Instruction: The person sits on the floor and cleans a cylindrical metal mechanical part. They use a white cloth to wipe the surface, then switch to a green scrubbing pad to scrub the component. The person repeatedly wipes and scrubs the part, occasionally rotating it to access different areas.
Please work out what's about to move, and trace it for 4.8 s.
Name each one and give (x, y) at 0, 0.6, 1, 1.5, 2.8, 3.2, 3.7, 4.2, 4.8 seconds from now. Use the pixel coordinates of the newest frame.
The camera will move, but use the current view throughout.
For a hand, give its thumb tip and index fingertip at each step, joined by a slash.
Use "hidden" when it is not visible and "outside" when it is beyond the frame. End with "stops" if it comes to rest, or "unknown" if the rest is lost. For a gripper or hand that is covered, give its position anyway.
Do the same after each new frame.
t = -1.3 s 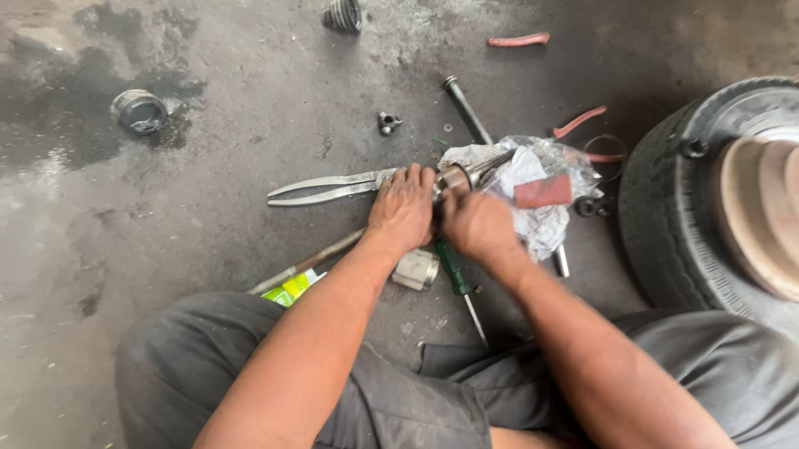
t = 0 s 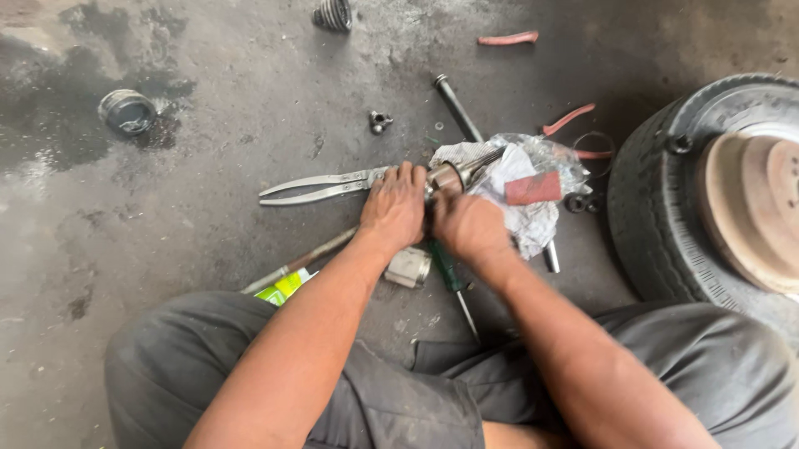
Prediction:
small dark scrubbing pad: (441, 200) (455, 192) (456, 194) (464, 205) (439, 195) (452, 188) (440, 190) (446, 191) (436, 197)
left hand: (418, 223)/(415, 182) (425, 226)/(412, 183) (426, 224)/(412, 181) (430, 220)/(404, 169) (424, 223)/(411, 180) (422, 224)/(404, 181) (423, 222)/(408, 179) (420, 220)/(406, 178) (413, 206)/(408, 173)
right hand: (438, 196)/(450, 205) (452, 183)/(463, 199) (448, 190)/(466, 201) (486, 186)/(488, 188) (438, 193)/(448, 197) (457, 177)/(464, 192) (440, 194)/(446, 189) (452, 183)/(461, 192) (433, 194)/(445, 198)

